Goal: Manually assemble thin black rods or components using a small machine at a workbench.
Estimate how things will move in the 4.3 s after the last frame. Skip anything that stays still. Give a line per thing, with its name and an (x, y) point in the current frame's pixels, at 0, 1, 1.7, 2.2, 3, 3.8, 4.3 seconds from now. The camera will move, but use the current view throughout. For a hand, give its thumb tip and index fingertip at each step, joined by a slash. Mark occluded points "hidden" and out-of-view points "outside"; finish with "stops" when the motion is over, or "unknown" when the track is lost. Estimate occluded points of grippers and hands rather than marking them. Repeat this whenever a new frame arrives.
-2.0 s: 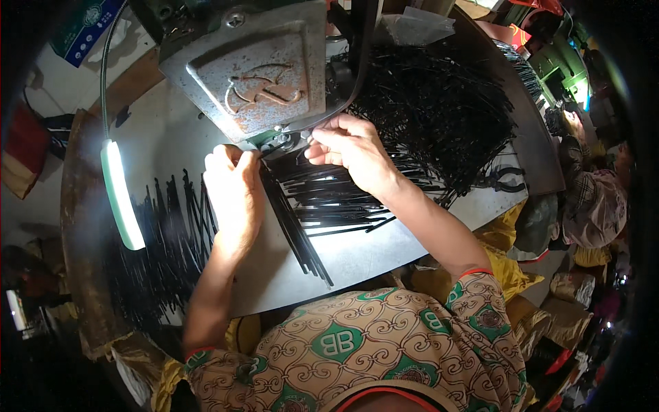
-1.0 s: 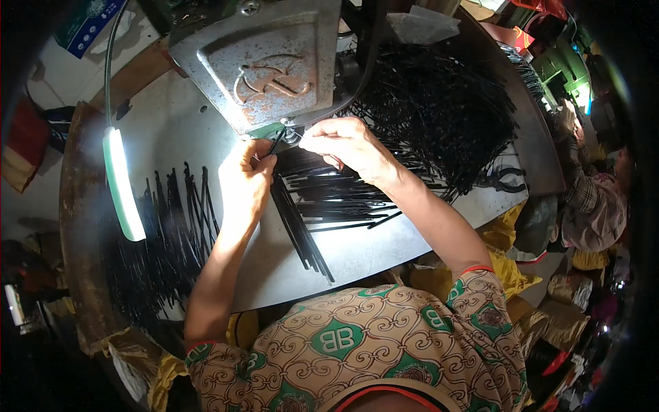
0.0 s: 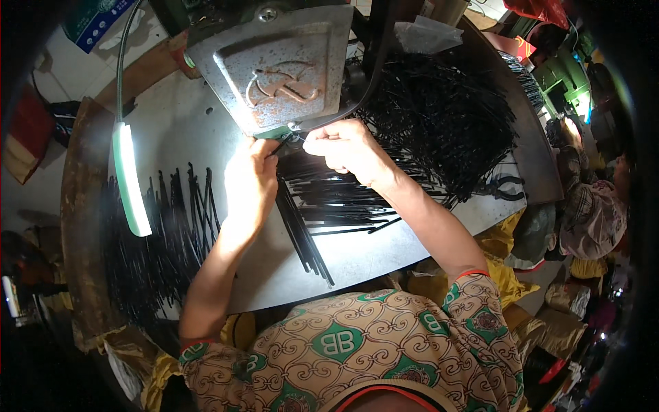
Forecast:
black umbrella rib: (275, 151) (272, 214) (276, 155) (277, 154) (283, 147) stops
short black strut: hidden (343, 148) (310, 131) (335, 125) stops
left hand: (274, 159)/(274, 146) (254, 184)/(244, 188) (275, 165)/(275, 147) (274, 162)/(277, 145) (277, 162)/(281, 144) (272, 166)/(278, 146) (277, 164)/(280, 146)
right hand: (312, 145)/(309, 149) (345, 138)/(339, 140) (336, 126)/(325, 129) (330, 128)/(320, 129) stops

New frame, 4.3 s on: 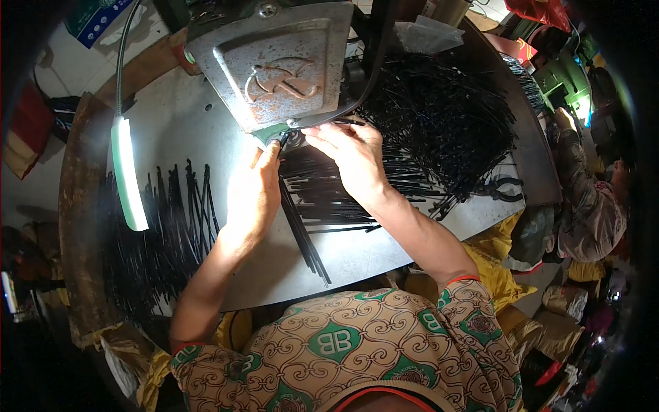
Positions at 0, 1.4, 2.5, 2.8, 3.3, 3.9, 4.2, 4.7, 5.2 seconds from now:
black umbrella rib: (282, 142) (284, 141) (268, 163) (285, 205) (301, 131) (296, 129) (302, 128) (307, 152) (280, 211)
short black strut: (338, 122) (337, 122) (315, 128) hidden hidden hidden hidden hidden hidden
left hand: (275, 161)/(279, 144) (273, 164)/(275, 144) (269, 175)/(266, 153) (289, 196)/(292, 206) (305, 180)/(304, 171) (265, 135)/(278, 140) (270, 138)/(282, 143) (266, 141)/(271, 142) (284, 152)/(285, 156)
right hand: (329, 126)/(319, 127) (326, 124)/(320, 122) (337, 127)/(331, 130) (298, 175)/(302, 181) (340, 118)/(330, 119) (341, 117)/(329, 117) (343, 122)/(333, 123) (438, 143)/(434, 133) (344, 147)/(343, 139)

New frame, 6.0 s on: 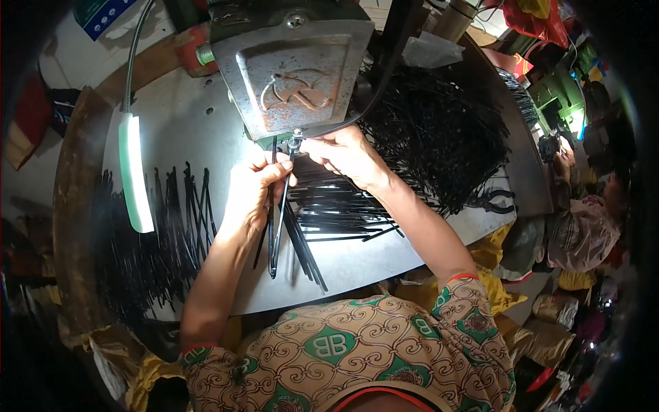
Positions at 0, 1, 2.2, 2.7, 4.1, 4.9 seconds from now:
black umbrella rib: (276, 214) (267, 218) (262, 219) (282, 214) (291, 215) (281, 214)
thin black wire rod: (345, 175) (348, 208) (337, 212) (323, 212) (323, 214) (315, 215)
left hand: (289, 161)/(289, 163) (286, 172)/(285, 177) (287, 168)/(282, 173) (292, 162)/(291, 166) stops
right hand: (307, 144)/(316, 156) (313, 161)/(310, 168) (304, 157)/(302, 166) (302, 153)/(303, 166) (303, 148)/(301, 161) (355, 133)/(352, 136)

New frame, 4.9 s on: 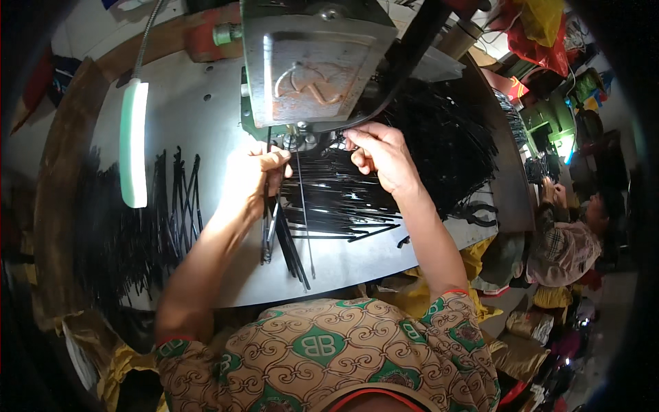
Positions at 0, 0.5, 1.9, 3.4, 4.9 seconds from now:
black umbrella rib: hidden hidden (282, 165) (272, 152) (284, 144)
left hand: (284, 153)/(285, 157) (257, 191)/(255, 180) (273, 172)/(273, 173) (254, 165)/(257, 163) (269, 155)/(272, 147)
right hand: (353, 134)/(349, 138) (367, 138)/(370, 138) (346, 165)/(348, 165) (394, 158)/(394, 159) (332, 132)/(324, 131)

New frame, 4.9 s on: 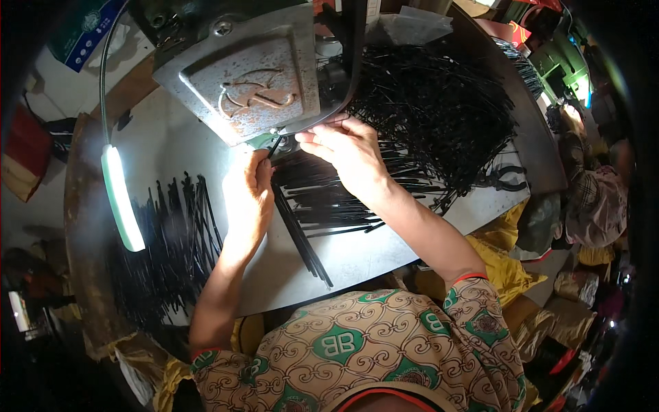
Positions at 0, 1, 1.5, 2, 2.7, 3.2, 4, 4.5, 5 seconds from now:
black umbrella rib: (272, 151) (272, 150) (277, 147) (271, 193) (265, 251) stops
black umbrella rib: hidden hidden hidden hidden (257, 184) (268, 153) (269, 149) (281, 193) (286, 134)
short black strut: hidden hidden hidden hidden (333, 145) (324, 167) (321, 167) (300, 145) hidden
left hand: (266, 163)/(267, 154) (269, 163)/(268, 153) (294, 154)/(293, 159) (291, 178)/(283, 186) (255, 184)/(253, 187) (266, 166)/(264, 149) (258, 169)/(260, 151) (283, 201)/(280, 198) (257, 145)/(274, 150)
right hand: (322, 124)/(314, 125) (316, 128)/(310, 129) (320, 133)/(316, 132) (351, 143)/(355, 146) (325, 158)/(340, 163) (304, 146)/(315, 161) (300, 149)/(309, 163) (287, 158)/(286, 167) (325, 119)/(310, 119)

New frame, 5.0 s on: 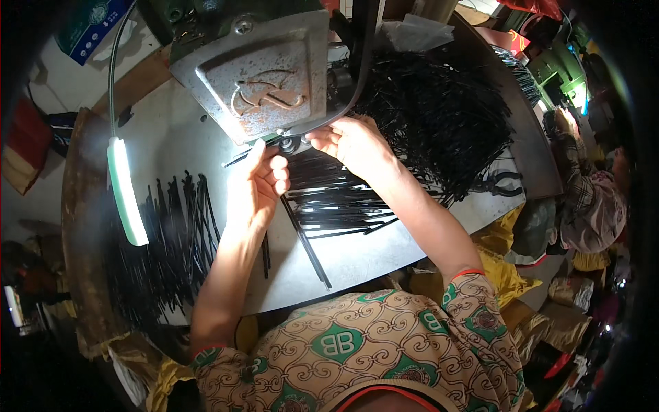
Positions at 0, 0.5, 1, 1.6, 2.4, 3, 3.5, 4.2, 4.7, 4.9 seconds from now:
black umbrella rib: (288, 136) (286, 135) (287, 135) (287, 136) (285, 136) (283, 138) (291, 168) (267, 216) stops
left hand: (260, 146)/(277, 151) (255, 143)/(270, 147) (258, 144)/(273, 148) (258, 144)/(273, 147) (257, 145)/(273, 149) (254, 146)/(267, 150) (254, 152)/(258, 153) (271, 165)/(272, 166) (278, 168)/(276, 170) (278, 168)/(277, 171)
right hand: (327, 122)/(312, 122) (330, 125)/(316, 126) (330, 125)/(318, 127) (330, 125)/(318, 127) (328, 126)/(316, 127) (322, 126)/(313, 130) (440, 140)/(436, 135) (438, 134)/(432, 127) (322, 159)/(316, 151) (304, 147)/(304, 151)

